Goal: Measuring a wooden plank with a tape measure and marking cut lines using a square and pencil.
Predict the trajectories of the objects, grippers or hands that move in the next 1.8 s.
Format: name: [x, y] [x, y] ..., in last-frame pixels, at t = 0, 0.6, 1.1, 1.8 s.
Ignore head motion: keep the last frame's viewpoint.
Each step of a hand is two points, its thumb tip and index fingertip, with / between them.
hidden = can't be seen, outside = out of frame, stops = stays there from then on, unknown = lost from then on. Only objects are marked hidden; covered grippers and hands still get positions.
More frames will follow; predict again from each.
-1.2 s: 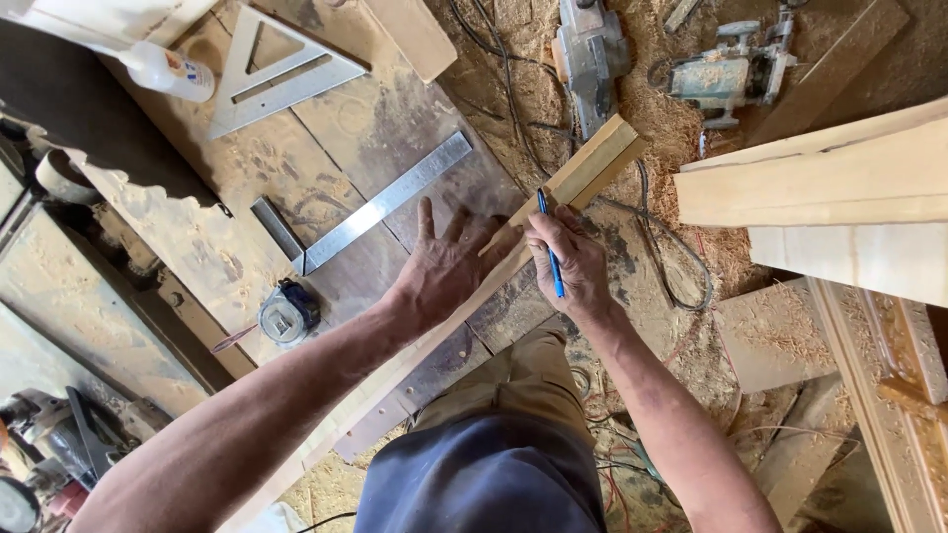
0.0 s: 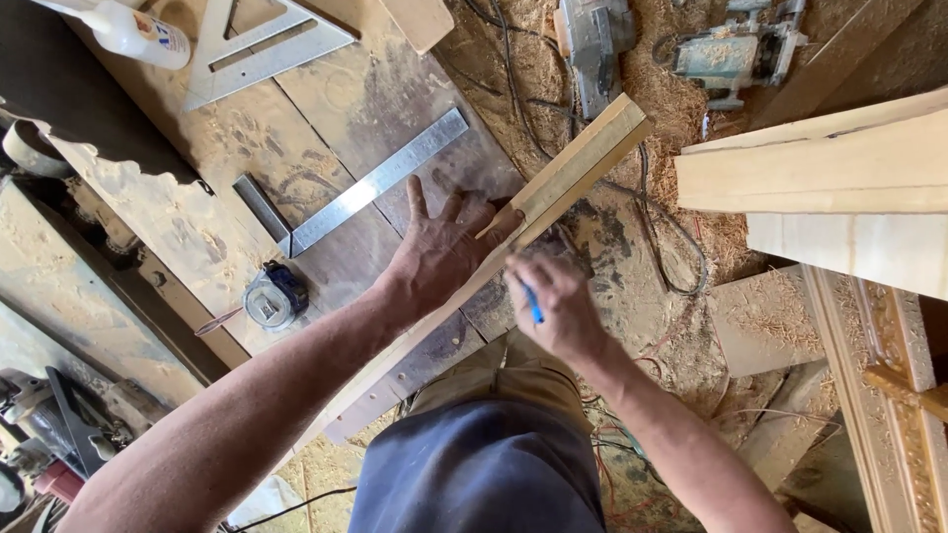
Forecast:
blue pen: [530, 298] [560, 281] [684, 180] [342, 159]
long thin wooden strip: [441, 312] [442, 312] [442, 314] [286, 262]
left hand: [460, 255]/[529, 212] [465, 252]/[529, 214] [464, 258]/[522, 217] [285, 257]/[304, 228]
right hand: [524, 263]/[514, 256] [527, 275]/[516, 259] [649, 153]/[642, 149] [359, 172]/[318, 140]

